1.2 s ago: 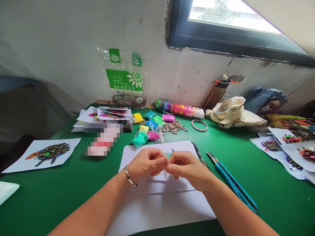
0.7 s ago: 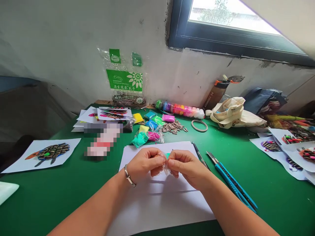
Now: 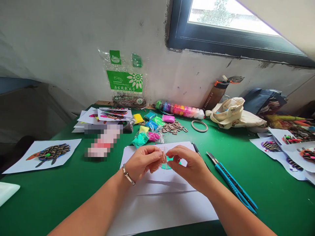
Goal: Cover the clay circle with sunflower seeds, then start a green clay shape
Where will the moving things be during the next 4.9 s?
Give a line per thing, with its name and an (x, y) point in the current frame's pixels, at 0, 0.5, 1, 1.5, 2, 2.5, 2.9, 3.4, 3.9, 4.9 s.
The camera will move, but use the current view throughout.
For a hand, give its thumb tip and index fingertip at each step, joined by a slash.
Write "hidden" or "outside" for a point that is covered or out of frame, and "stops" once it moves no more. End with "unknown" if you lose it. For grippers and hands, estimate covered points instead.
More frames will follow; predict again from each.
left hand: (166, 152)/(163, 161) (167, 152)/(163, 163) (165, 151)/(163, 162) (167, 154)/(163, 163) (169, 156)/(165, 165) (170, 158)/(164, 162) (168, 156)/(163, 161) (170, 158)/(164, 160) stops

